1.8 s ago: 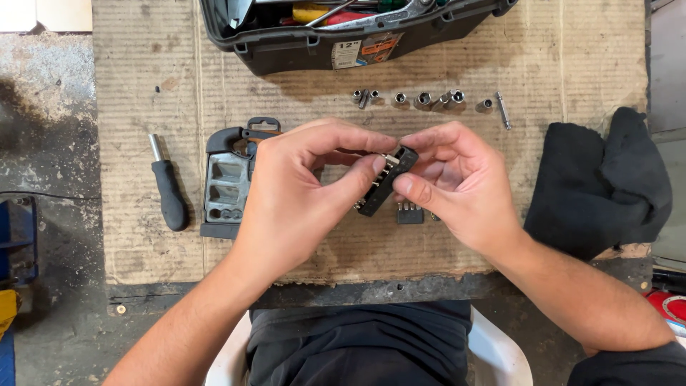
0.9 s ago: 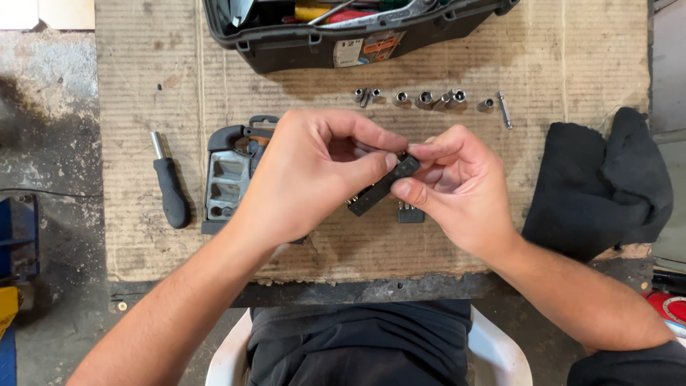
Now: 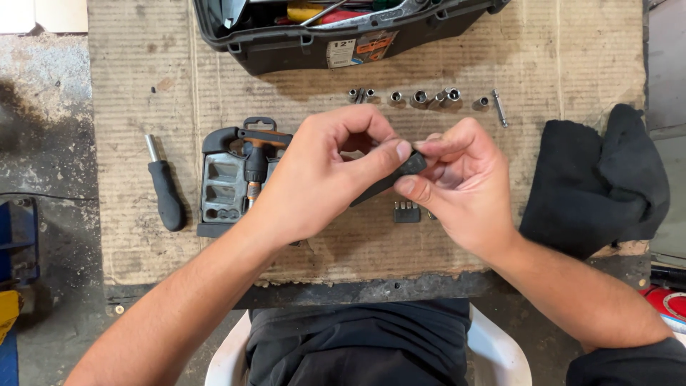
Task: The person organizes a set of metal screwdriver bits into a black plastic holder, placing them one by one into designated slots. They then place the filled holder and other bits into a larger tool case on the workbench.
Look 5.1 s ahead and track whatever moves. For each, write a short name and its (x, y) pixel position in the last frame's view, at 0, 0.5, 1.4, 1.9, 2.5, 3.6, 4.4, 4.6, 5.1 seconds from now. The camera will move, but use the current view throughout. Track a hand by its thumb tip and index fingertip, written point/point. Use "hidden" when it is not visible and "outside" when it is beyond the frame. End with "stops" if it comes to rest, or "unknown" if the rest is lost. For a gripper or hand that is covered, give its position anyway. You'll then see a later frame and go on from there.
long black bit holder: (390, 178) (417, 131) (354, 218) (354, 218) (361, 218) (380, 227) (383, 228) (381, 231) (375, 236)
metal screwdriver bit: hidden hidden (464, 180) (464, 180) (458, 182) (383, 211) (380, 216) (375, 219) hidden
left hand: (409, 147)/(390, 166) (416, 155)/(422, 127) (379, 224)/(350, 195) (381, 225)/(347, 199) (380, 230)/(353, 194) (387, 238)/(358, 179) (387, 240)/(372, 196) (386, 242)/(373, 218) (381, 248)/(364, 228)
right hand: (402, 184)/(431, 157) (437, 147)/(478, 114) (505, 147)/(498, 131) (488, 181)/(481, 170) (457, 183)/(456, 175) (388, 211)/(381, 196) (400, 201)/(385, 174) (412, 199)/(404, 191) (432, 198)/(424, 175)

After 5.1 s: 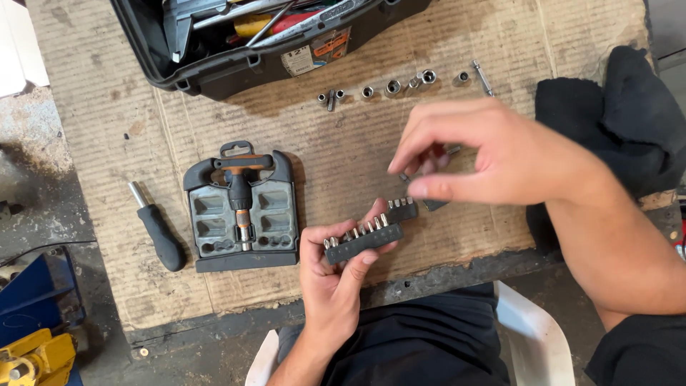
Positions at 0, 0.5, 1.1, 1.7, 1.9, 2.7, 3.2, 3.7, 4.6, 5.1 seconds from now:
long black bit holder: (362, 242) (365, 237) (371, 229) (371, 232) (370, 232) (370, 231) (370, 230) (373, 232) (359, 223) (355, 226)
short metal adapter bit: (405, 178) (405, 178) (383, 194) (356, 213) (355, 214) (371, 156) (359, 159) stops
metal screwdriver bit: (450, 129) (450, 129) (450, 129) (450, 129) (450, 129) (444, 129) (440, 128) (355, 219) (334, 214) hidden
left hand: (370, 254)/(350, 235) (374, 248)/(356, 231) (368, 236)/(359, 205) (372, 239)/(333, 189) (372, 238)/(342, 190) (366, 237)/(345, 187) (366, 238)/(344, 195) (370, 241)/(344, 197) (353, 236)/(329, 192) (347, 235)/(330, 192)
right hand: (409, 195)/(397, 173) (425, 176)/(399, 164) (372, 193)/(364, 186) (362, 218)/(358, 206) (360, 219)/(357, 207) (380, 155)/(370, 141) (442, 127)/(442, 116) (363, 221)/(360, 210) (364, 243)/(335, 204) (349, 242)/(338, 219)

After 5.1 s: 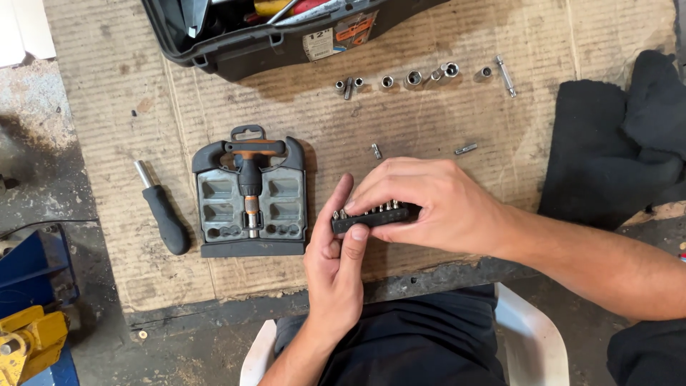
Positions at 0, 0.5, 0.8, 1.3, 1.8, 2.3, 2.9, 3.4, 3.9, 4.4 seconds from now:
long black bit holder: (370, 219) (375, 216) (379, 214) (365, 212) (358, 214) (352, 217) (351, 225) (342, 223) (347, 221) (351, 228)
metal screwdriver bit: (465, 149) (465, 149) (465, 149) (465, 149) (403, 179) (380, 204) (370, 210) (367, 208) (370, 208) (375, 213)
left hand: (361, 228)/(344, 182) (356, 234)/(350, 186) (363, 229)/(359, 183) (355, 223)/(351, 189) (372, 224)/(329, 177) (373, 227)/(320, 180) (372, 233)/(315, 188) (363, 231)/(306, 191) (366, 234)/(308, 189) (345, 255)/(312, 224)
right hand: (363, 234)/(354, 211) (361, 223)/(358, 201) (368, 219)/(364, 199) (440, 169)/(430, 146) (412, 190)/(385, 169) (387, 209)/(376, 197) (380, 216)/(370, 203) (371, 228)/(367, 196) (376, 226)/(379, 208) (372, 252)/(353, 212)

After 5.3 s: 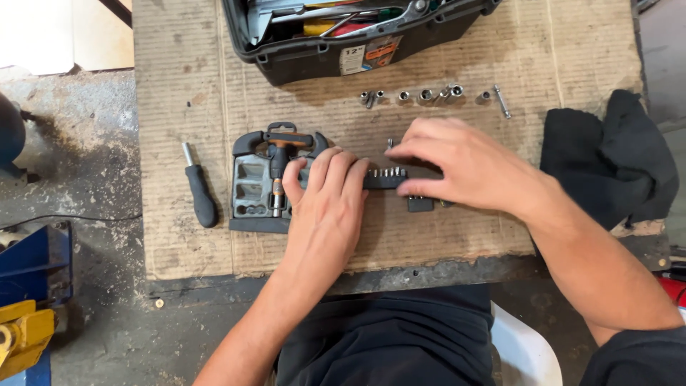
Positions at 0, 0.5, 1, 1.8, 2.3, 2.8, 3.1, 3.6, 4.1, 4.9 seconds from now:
small black four-bit holder: (420, 204) (422, 207) (322, 214) (249, 195) (251, 195) (254, 197) stops
small black four-bit holder: hidden (450, 194) (399, 205) (319, 188) (320, 193) (319, 189) (320, 190) (322, 190) (321, 191) (315, 190)
left hand: (358, 192)/(364, 165) (422, 221)/(405, 211) (322, 235)/(312, 207) (241, 205)/(229, 188) (245, 205)/(233, 187) (250, 206)/(237, 189) (250, 205)/(237, 188) (252, 204)/(246, 186) (248, 197)/(243, 201) (255, 204)/(250, 197)
right hand: (401, 194)/(390, 154) (461, 205)/(455, 185) (404, 218)/(400, 199) (316, 186)/(318, 178) (315, 189)/(323, 180) (312, 187)/(316, 174) (312, 188)/(322, 184) (314, 186)/(317, 175) (313, 187)/(314, 177) (309, 190)/(315, 179)

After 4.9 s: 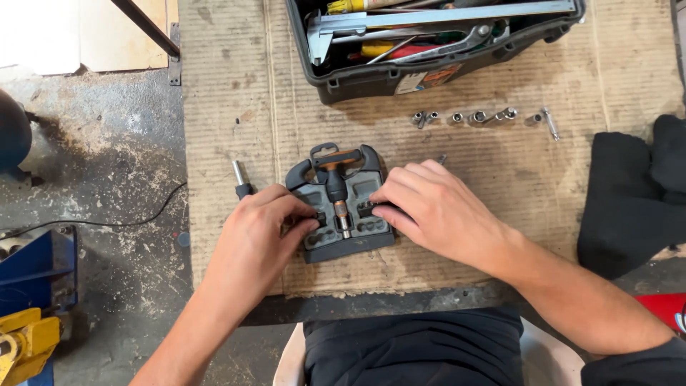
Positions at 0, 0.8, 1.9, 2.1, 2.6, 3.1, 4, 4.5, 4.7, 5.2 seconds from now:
small chrome socket: (419, 117) hidden (327, 238) (335, 238) (358, 241) (351, 242) hidden hidden (364, 233) (363, 231)
small chrome socket: (433, 116) hidden (382, 227) (372, 233) (376, 229) (375, 230) (397, 195) (399, 197) (395, 201) (388, 222)
left hand: (316, 225)/(310, 218) (413, 124)/(420, 111) (320, 244)/(319, 224) (325, 245)/(331, 224) (366, 252)/(355, 222) (356, 251)/(351, 224) (349, 245)/(355, 238) (355, 243)/(369, 229) (352, 242)/(365, 228) (393, 241)/(382, 227)
right hand: (374, 212)/(380, 201) (437, 127)/(443, 112) (391, 229)/(378, 219) (378, 235)/(363, 222) (384, 238)/(367, 212) (380, 236)/(360, 218) (403, 200)/(385, 183) (405, 203)/(386, 183) (401, 207)/(385, 189) (396, 221)/(386, 206)

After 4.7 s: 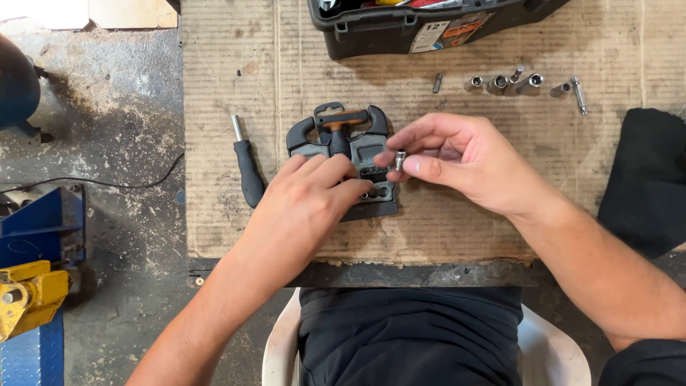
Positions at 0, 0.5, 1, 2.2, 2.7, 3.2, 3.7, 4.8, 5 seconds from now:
small chrome socket: (400, 160) (391, 183) (392, 187) (381, 189) (379, 190) (376, 191) (376, 191) hidden hidden
medium chrome socket: (474, 83) (474, 83) (474, 83) (474, 83) (474, 83) (474, 84) (394, 190) (362, 195) (332, 196)
left hand: (351, 201)/(366, 188) (394, 199)/(383, 182) (384, 200)/(382, 185) (306, 206)/(312, 200) (306, 208)/(313, 202) (302, 208)/(309, 202) (304, 210)/(311, 204) (297, 213)/(298, 201) (294, 215)/(294, 203)
right hand: (405, 165)/(390, 146) (400, 182)/(391, 167) (401, 191)/(391, 174) (387, 189)/(381, 182) (382, 193)/(381, 188) (478, 91)/(478, 72) (403, 200)/(387, 174) (368, 208)/(344, 159) (337, 204)/(301, 167)

